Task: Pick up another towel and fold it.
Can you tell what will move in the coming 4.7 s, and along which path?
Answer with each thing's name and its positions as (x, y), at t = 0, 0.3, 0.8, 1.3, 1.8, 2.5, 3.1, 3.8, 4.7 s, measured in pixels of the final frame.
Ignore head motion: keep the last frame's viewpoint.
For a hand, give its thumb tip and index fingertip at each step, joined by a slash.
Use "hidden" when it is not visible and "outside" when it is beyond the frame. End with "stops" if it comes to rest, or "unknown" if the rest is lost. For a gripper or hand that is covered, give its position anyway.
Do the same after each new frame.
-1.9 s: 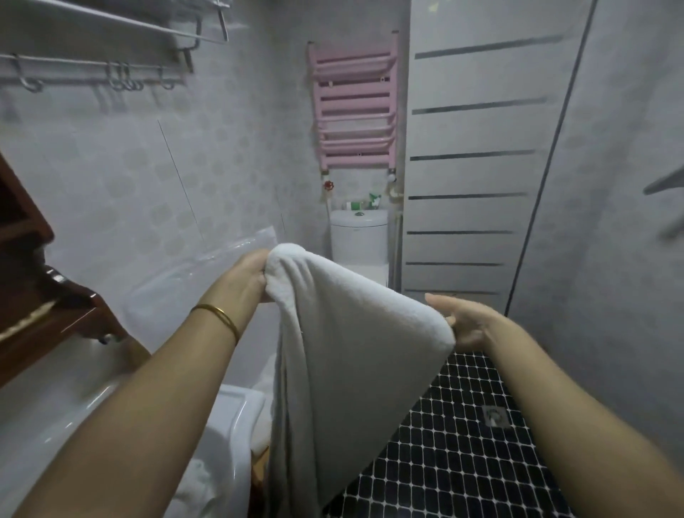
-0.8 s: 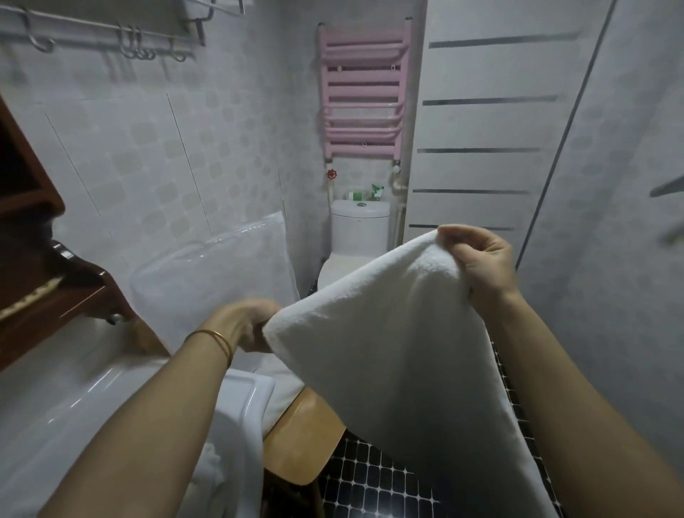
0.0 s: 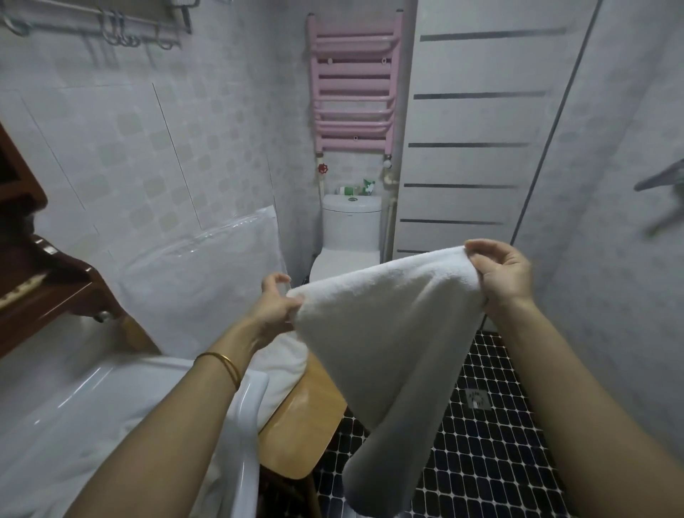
white towel: (401, 347) (384, 368) (369, 369) (378, 359) (411, 380) (395, 368) (385, 383) (357, 361) (397, 380)
left hand: (299, 302)/(293, 282) (306, 284)/(320, 278) (294, 290)/(302, 272) (298, 261)/(289, 257) (297, 297)/(279, 314) (341, 290)/(347, 289) (300, 302)/(310, 303) (286, 317)/(292, 320) (305, 344)/(308, 309)
right hand: (468, 254)/(467, 244) (479, 265)/(462, 266) (463, 313)/(454, 306) (468, 273)/(466, 274) (464, 258)/(452, 271) (487, 307)/(484, 316) (455, 296)/(448, 284) (452, 300)/(456, 289) (457, 285)/(449, 282)

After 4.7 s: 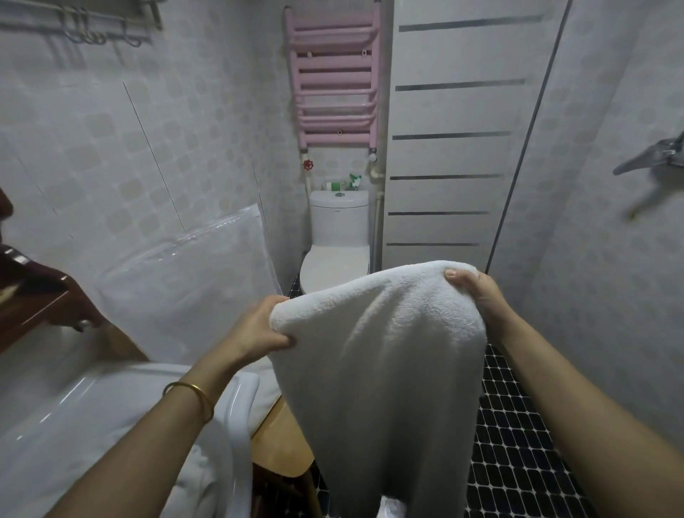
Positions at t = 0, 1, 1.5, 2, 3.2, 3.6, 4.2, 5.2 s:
white towel: (385, 374) (346, 392) (356, 363) (324, 404) (177, 325) (175, 352) (203, 433) (200, 429)
left hand: (291, 343)/(293, 307) (276, 273)/(289, 281) (259, 336)/(224, 336) (236, 305)/(246, 309) (49, 302)/(29, 274) (90, 400)/(88, 380) (111, 507)/(100, 488) (115, 445)/(108, 469)
right hand: (441, 276)/(433, 273) (416, 321)/(411, 339) (412, 269)/(419, 273) (404, 337)/(393, 289) (228, 194)/(228, 207) (252, 281)/(248, 292) (273, 347)/(274, 371) (242, 361)/(250, 354)

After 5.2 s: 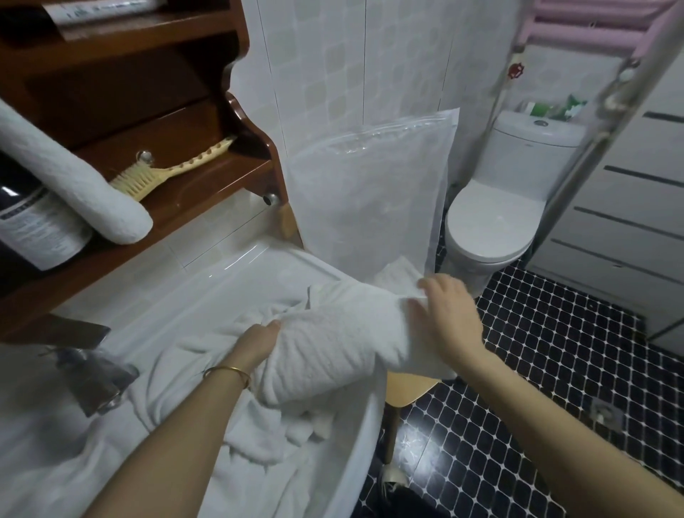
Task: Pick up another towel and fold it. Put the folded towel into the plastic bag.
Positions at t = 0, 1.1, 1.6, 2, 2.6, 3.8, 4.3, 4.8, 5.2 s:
white towel: (347, 342) (375, 324) (394, 264) (435, 174) (406, 25) (369, 204) (385, 238) (401, 271) (401, 271)
clear plastic zip bag: (369, 203) (369, 203) (369, 203) (369, 203) (376, 210) (392, 188) (381, 161) (382, 180) (399, 168)
left hand: (274, 318)/(264, 332) (313, 277)/(338, 291) (366, 221)/(381, 227) (411, 136)/(424, 142) (320, 167)/(311, 170) (300, 155)/(306, 138) (299, 155)/(312, 145) (295, 152)/(309, 147) (294, 164)/(295, 168)
right hand: (412, 299)/(420, 294) (374, 288)/(370, 284) (418, 223)/(387, 233) (444, 134)/(459, 136) (398, 10)/(394, 32) (398, 191)/(375, 192) unknown

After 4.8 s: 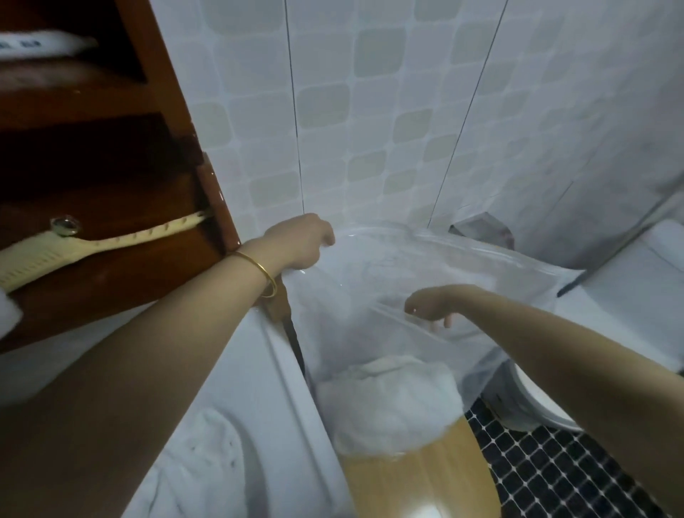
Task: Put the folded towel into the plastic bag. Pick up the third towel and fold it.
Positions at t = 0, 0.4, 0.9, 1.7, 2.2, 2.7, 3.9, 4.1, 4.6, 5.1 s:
clear plastic zip bag: (395, 326) (401, 352) (397, 377) (319, 433) stops
white towel: (198, 470) (198, 470) (198, 470) (198, 470) (186, 505) (217, 452) (198, 452) (214, 458) (225, 460) (204, 477)
left hand: (299, 239)/(330, 232) (291, 256)/(298, 255) (288, 260)/(313, 240) outside/(91, 477) (10, 492)/(23, 490) outside/(27, 421) (51, 415)/(90, 417) (58, 454)/(58, 468) outside outside
right hand: (418, 315)/(413, 320) (383, 334)/(392, 319) (394, 319)/(402, 312) outside/(176, 512) outside/(54, 511) outside/(11, 470) outside (87, 463)/outside outside (67, 516)/(30, 470)

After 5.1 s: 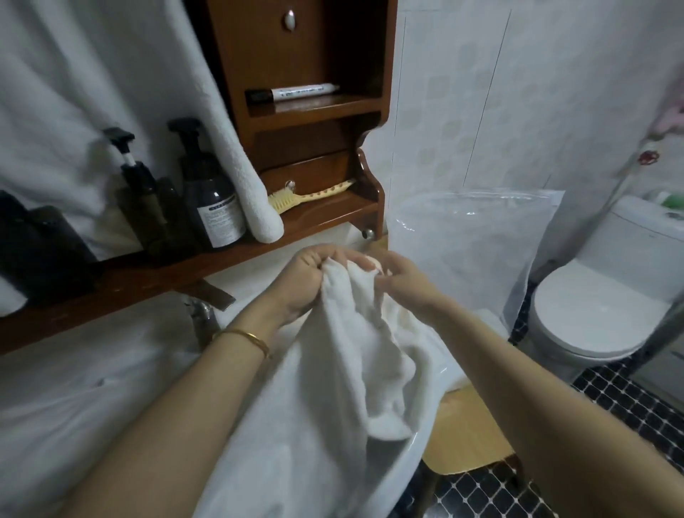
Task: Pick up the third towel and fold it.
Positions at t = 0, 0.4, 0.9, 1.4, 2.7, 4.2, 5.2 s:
white towel: (337, 390) (368, 350) (363, 363) (354, 365) (360, 355) (362, 374) (362, 365)
left hand: (336, 263)/(367, 273) (363, 231)/(356, 209) (375, 233)/(371, 230) (315, 269)/(318, 267) (309, 266)/(307, 245) (396, 250)/(385, 258) (381, 261)/(377, 225)
right hand: (369, 284)/(351, 263) (414, 188)/(410, 174) (366, 253)/(364, 236) (423, 266)/(421, 232) (485, 240)/(477, 245) (375, 254)/(381, 207) (405, 253)/(392, 230)

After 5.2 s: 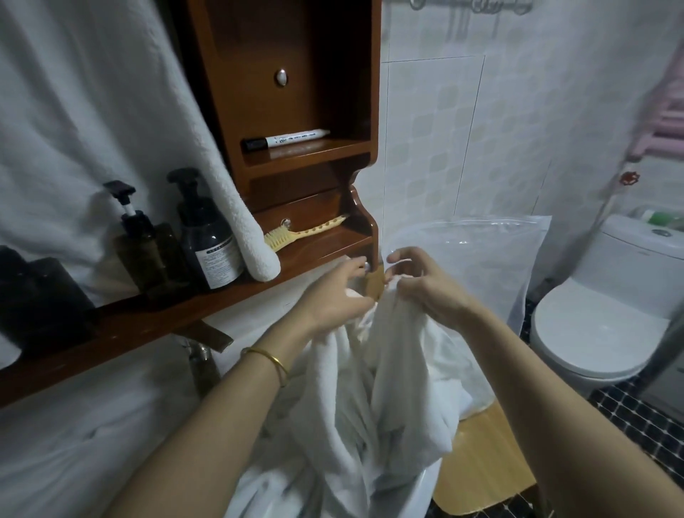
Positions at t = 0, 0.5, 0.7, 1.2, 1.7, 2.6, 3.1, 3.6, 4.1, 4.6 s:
white towel: (363, 406) (376, 389) (378, 379) (375, 417) (339, 452) (342, 449) (344, 446) (357, 393) (352, 307) (334, 282)
left hand: (377, 296)/(372, 260) (365, 256)/(365, 271) (345, 225)/(350, 236) (350, 325)/(348, 289) (285, 370)/(292, 375) (310, 332)/(326, 339) (330, 340)/(327, 338) (313, 223)/(322, 215) (379, 87)/(390, 82) outside
right hand: (401, 288)/(387, 264) (422, 282)/(424, 277) (447, 294)/(456, 298) (428, 312)/(408, 287) (371, 368)/(370, 364) (325, 333)/(336, 343) (329, 316)/(332, 333) (331, 266)/(325, 264) (364, 182)/(374, 202) (368, 229)/(373, 246)

